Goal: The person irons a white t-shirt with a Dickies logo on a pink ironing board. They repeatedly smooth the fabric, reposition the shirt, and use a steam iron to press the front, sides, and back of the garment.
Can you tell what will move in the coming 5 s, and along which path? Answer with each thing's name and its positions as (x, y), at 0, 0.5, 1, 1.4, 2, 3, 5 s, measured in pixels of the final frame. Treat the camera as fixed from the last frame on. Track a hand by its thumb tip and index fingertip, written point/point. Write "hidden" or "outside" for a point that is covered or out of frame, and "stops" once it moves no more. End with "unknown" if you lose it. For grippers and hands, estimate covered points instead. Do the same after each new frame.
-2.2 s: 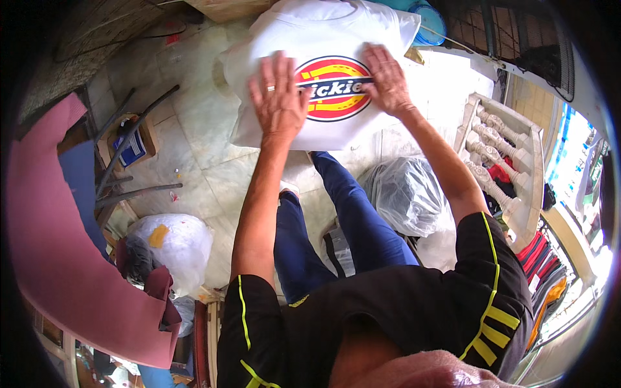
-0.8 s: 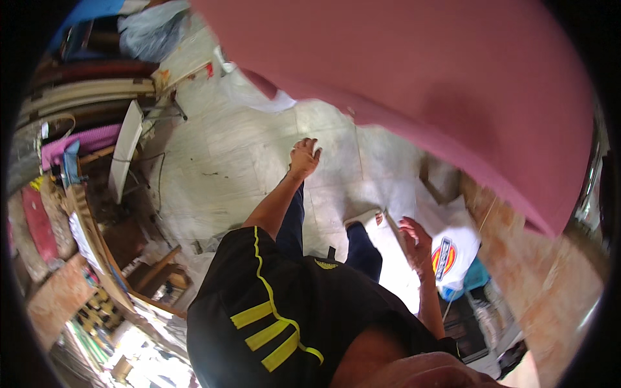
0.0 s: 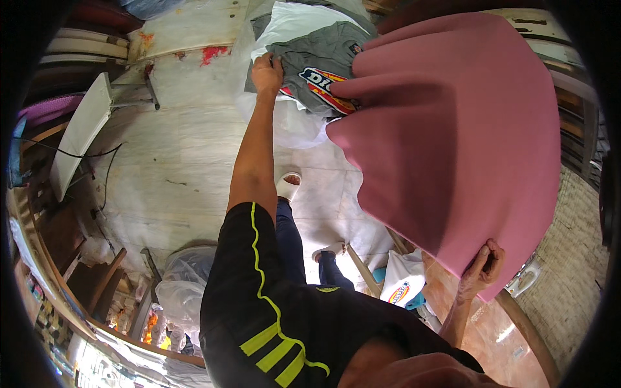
grey Dickies t-shirt: (315, 66) (356, 128) (354, 284) (406, 306) (355, 189) (308, 182) (302, 93)
white sleeveless Dickies shirt: (301, 21) (301, 21) (301, 21) (301, 21) (301, 21) (300, 50) (483, 282)
left hand: (279, 58)/(271, 55) (367, 205)/(376, 199) (407, 333)/(421, 333) (366, 302)/(377, 273) (386, 264)/(374, 213) (265, 63)/(257, 59) unknown
right hand: (487, 247)/(489, 242) (482, 245)/(487, 239) (391, 290)/(392, 274) (480, 308)/(481, 277) (348, 250)/(375, 188) (317, 230)/(317, 210) unknown

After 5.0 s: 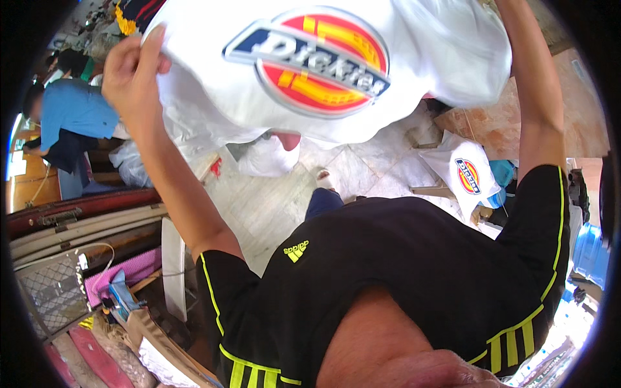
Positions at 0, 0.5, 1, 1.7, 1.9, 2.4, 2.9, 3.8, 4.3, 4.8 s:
white sleeveless Dickies shirt: (320, 78) (315, 48) (336, 30) (338, 54) (346, 56) (332, 59) (330, 42) (328, 37) (306, 19) (322, 15)
left hand: (160, 36)/(152, 38) outside outside (328, 89)/(312, 78) (298, 70)/(288, 65) (326, 95)/(321, 80) (311, 74)/(309, 71) (373, 52)/(355, 47) (342, 86)/(334, 84) (349, 116)/(340, 109)

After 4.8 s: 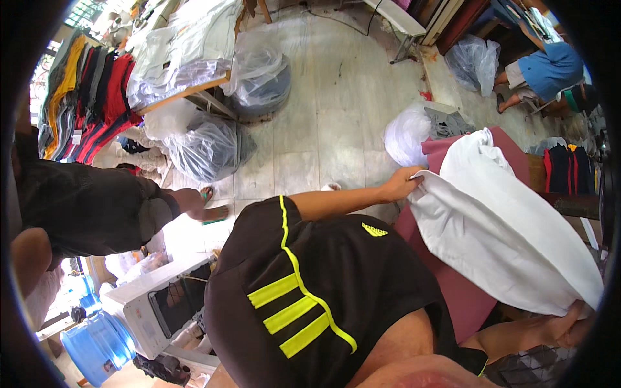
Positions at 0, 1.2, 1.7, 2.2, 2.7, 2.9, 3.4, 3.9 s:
white sleeveless Dickies shirt: (500, 228) (496, 257) (444, 91) outside (385, 84) (403, 61) (450, 49) (494, 229)
left hand: (420, 181)/(429, 179) (328, 208)/(334, 189) (235, 2)/outside outside (262, 51)/(264, 55) outside/(263, 1) outside (498, 168)/(557, 179)

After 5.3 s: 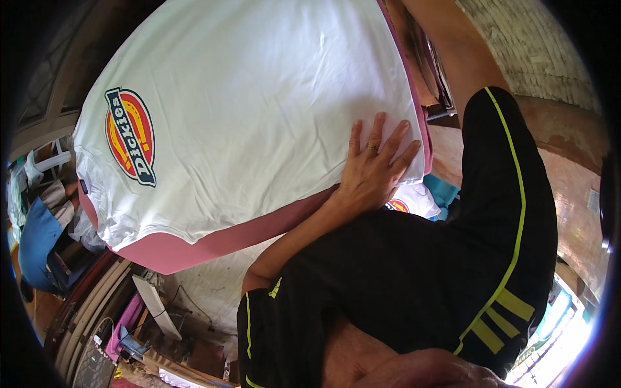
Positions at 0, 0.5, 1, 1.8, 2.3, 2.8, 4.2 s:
white sleeveless Dickies shirt: (247, 116) (244, 118) (224, 118) (216, 121) (218, 135) (245, 126) (258, 126)
left hand: (401, 177)/(415, 144) (355, 146)/(353, 132) (121, 207)/(113, 214) (116, 195)/(103, 202) (217, 200)/(201, 188) (212, 198)/(209, 191) (209, 203)/(205, 210)
right hand: outside (319, 43)/(307, 18) (326, 49)/(318, 21) (340, 45)/(329, 21) (332, 42)/(323, 19) (357, 68)/(347, 47) (418, 130)/(416, 121)

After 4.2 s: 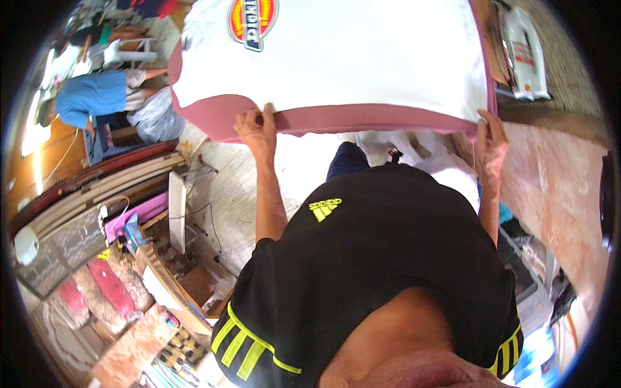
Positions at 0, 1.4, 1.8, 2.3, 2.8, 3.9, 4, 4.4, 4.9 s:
white sleeveless Dickies shirt: (340, 53) (353, 44) (353, 59) (328, 53) (350, 62) (334, 32) (332, 33) (343, 47) (343, 47)
left hand: (271, 106)/(264, 113) (219, 43)/(213, 34) (445, 6)/outside outside (302, 21)/outside (196, 58)/(178, 63) (196, 73)/(183, 80) (144, 60)/(123, 45) (115, 95)/(117, 40)
right hand: (482, 120)/(482, 111) (483, 123)/(486, 121) (476, 127)/(479, 124) (445, 16)/(444, 6) (440, 11)/outside (450, 15)/outside stops

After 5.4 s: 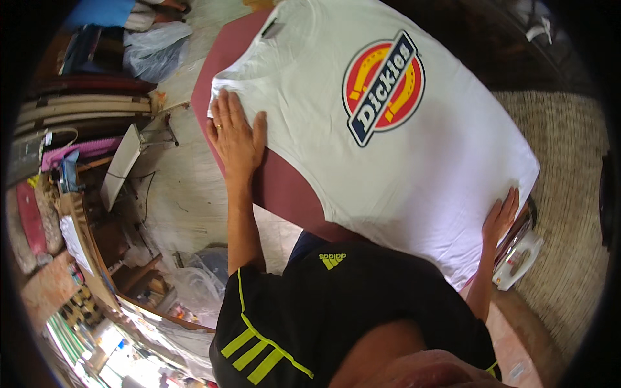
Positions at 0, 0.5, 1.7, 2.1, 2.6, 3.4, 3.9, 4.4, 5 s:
white steam iron: (517, 260) (517, 260) (513, 246) (510, 250) (524, 155) (526, 179) (469, 271) (447, 265) (399, 234)
left hand: (260, 112)/(231, 92) (350, 141)/(335, 98) (435, 281)/(452, 277) (434, 281)/(453, 278) (433, 290)/(451, 286) (430, 284)/(450, 282) (423, 265)/(439, 265) (340, 192)/(319, 164) (324, 197)/(320, 175)
right hand: (500, 198)/(513, 186) (496, 192)/(511, 180) (526, 242)/(529, 238) (512, 251)/(523, 237) (538, 137)/(543, 131) (547, 157)/(542, 164) (471, 270)/(483, 262) (442, 268)/(457, 251) (388, 237)/(407, 214)

